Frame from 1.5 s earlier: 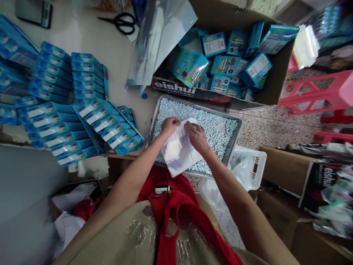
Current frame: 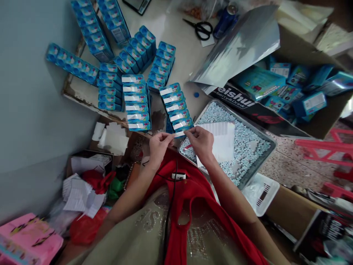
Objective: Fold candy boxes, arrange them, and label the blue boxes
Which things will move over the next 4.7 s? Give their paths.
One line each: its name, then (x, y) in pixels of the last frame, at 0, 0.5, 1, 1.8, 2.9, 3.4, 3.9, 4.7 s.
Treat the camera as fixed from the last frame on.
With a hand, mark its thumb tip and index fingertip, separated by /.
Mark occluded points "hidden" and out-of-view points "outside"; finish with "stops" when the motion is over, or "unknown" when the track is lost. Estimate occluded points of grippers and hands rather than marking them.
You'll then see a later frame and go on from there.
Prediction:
bundle of six blue candy boxes: (176, 109) (176, 112) (176, 113) (123, 94) stops
silver label strip: (179, 134) (182, 133) (175, 137) (118, 128) stops
left hand: (176, 134)/(173, 137) (179, 113)/(166, 107) (181, 104)/(155, 89) (171, 129)/(162, 121) (167, 96)/(165, 99) (168, 97)/(166, 100) (164, 108)/(163, 109) (211, 124)/(210, 118)
right hand: (184, 129)/(187, 135) (185, 127)/(186, 130) (182, 130)/(179, 132) (184, 110)/(189, 106) (177, 97)/(181, 97) (179, 98)/(185, 97) (174, 111)/(172, 111) (179, 165)/(174, 156)

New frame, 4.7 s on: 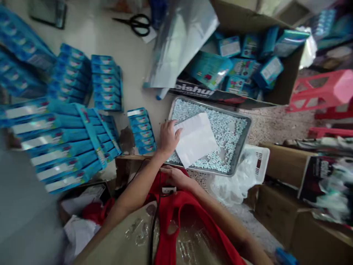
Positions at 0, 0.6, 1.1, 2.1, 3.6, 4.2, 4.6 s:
silver label strip: hidden hidden hidden (208, 138) (141, 123) (138, 100) (138, 100)
left hand: (182, 129)/(180, 123) (202, 117)/(204, 116) (201, 120)/(202, 122) (204, 133)/(198, 135) (134, 124)/(132, 127) (134, 137)/(136, 138) (128, 132)/(130, 136)
right hand: (166, 179)/(158, 172) (213, 117)/(209, 110) (211, 129)/(205, 121) (214, 141)/(215, 144) (142, 120)/(149, 117) (134, 118)/(146, 123) (140, 128)/(149, 124)

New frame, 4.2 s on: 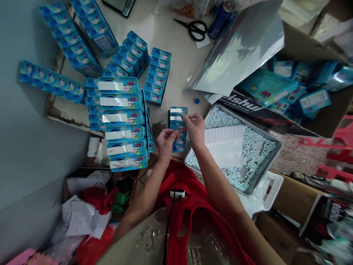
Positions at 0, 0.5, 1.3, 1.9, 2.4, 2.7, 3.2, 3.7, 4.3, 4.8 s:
shiny label sheet: (223, 146) (223, 146) (223, 146) (222, 140) (224, 143) (226, 147) (234, 143) (236, 148) (228, 150) (225, 150)
bundle of six blue candy boxes: (178, 130) (178, 130) (178, 120) (185, 110) stops
silver label strip: hidden (174, 126) (183, 107) stops
left hand: (177, 131)/(174, 132) (165, 125)/(166, 129) (173, 117)/(174, 115) (210, 146)/(207, 140) (209, 138)/(210, 136) (215, 139)/(216, 137) (225, 140)/(222, 133) (238, 133)/(238, 134) (236, 137)/(231, 137) (223, 129)/(217, 126)
right hand: (183, 113)/(188, 119) (180, 123)/(188, 121) (182, 120)/(183, 115) (241, 140)/(244, 137) (245, 144)/(246, 143) (246, 148)/(244, 145) (256, 153)/(254, 145) (256, 151)/(256, 148) (249, 143)/(245, 146) (249, 146)/(246, 148)

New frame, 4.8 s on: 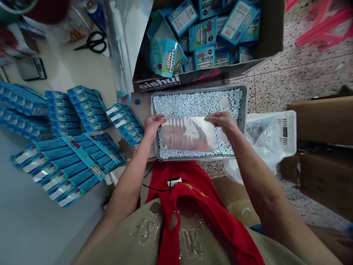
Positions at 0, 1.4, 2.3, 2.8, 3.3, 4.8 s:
silver label strip: hidden (156, 132) (125, 135) (129, 134) stops
silver label strip: hidden hidden (137, 142) (140, 139) (128, 144) (133, 137)
left hand: (168, 120)/(165, 118) (138, 126)/(156, 130) (119, 138)/(122, 140) (124, 136)/(127, 138) (117, 148)/(127, 146) (172, 125)/(171, 122)
right hand: (205, 118)/(206, 120) (154, 135)/(162, 136) (129, 132)/(133, 133) (131, 131)/(136, 130) (117, 133)/(129, 132) (180, 124)/(178, 120)

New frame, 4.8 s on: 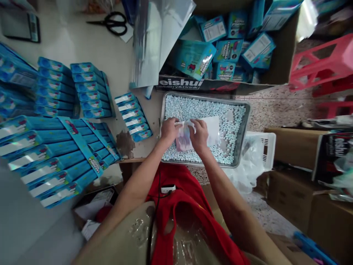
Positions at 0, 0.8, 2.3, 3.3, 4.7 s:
bundle of six blue candy boxes: (30, 162) (30, 162) (30, 162) (121, 135) (134, 120)
silver label strip: (56, 193) (56, 193) (56, 193) (122, 155) hidden
silver label strip: (60, 206) (60, 206) (60, 206) (124, 168) hidden
left hand: (180, 126)/(179, 123) (173, 125)/(175, 125) (134, 139)/(132, 143) (85, 154)/(91, 131) unknown
right hand: (190, 126)/(188, 122) (183, 140)/(184, 141) (144, 138)/(152, 133) (116, 143)/(113, 123) (175, 118)/(171, 109)

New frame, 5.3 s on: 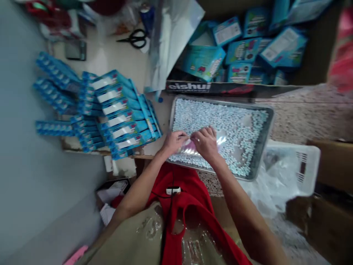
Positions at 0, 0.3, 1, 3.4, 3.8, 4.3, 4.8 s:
shiny label sheet: (200, 144) (160, 172) (66, 166) (53, 125) stops
silver label strip: hidden hidden hidden hidden (87, 148) (99, 141) (99, 142)
left hand: (188, 139)/(188, 140) (154, 181)/(156, 172) (36, 163)/(56, 157) (94, 139)/(100, 140) (95, 145)/(99, 148) (106, 139)/(103, 142) (85, 138)/(86, 135)
right hand: (192, 138)/(191, 138) (161, 172)/(158, 175) (59, 157)/(57, 149) (102, 130)/(114, 132) (93, 139)/(109, 137) unknown

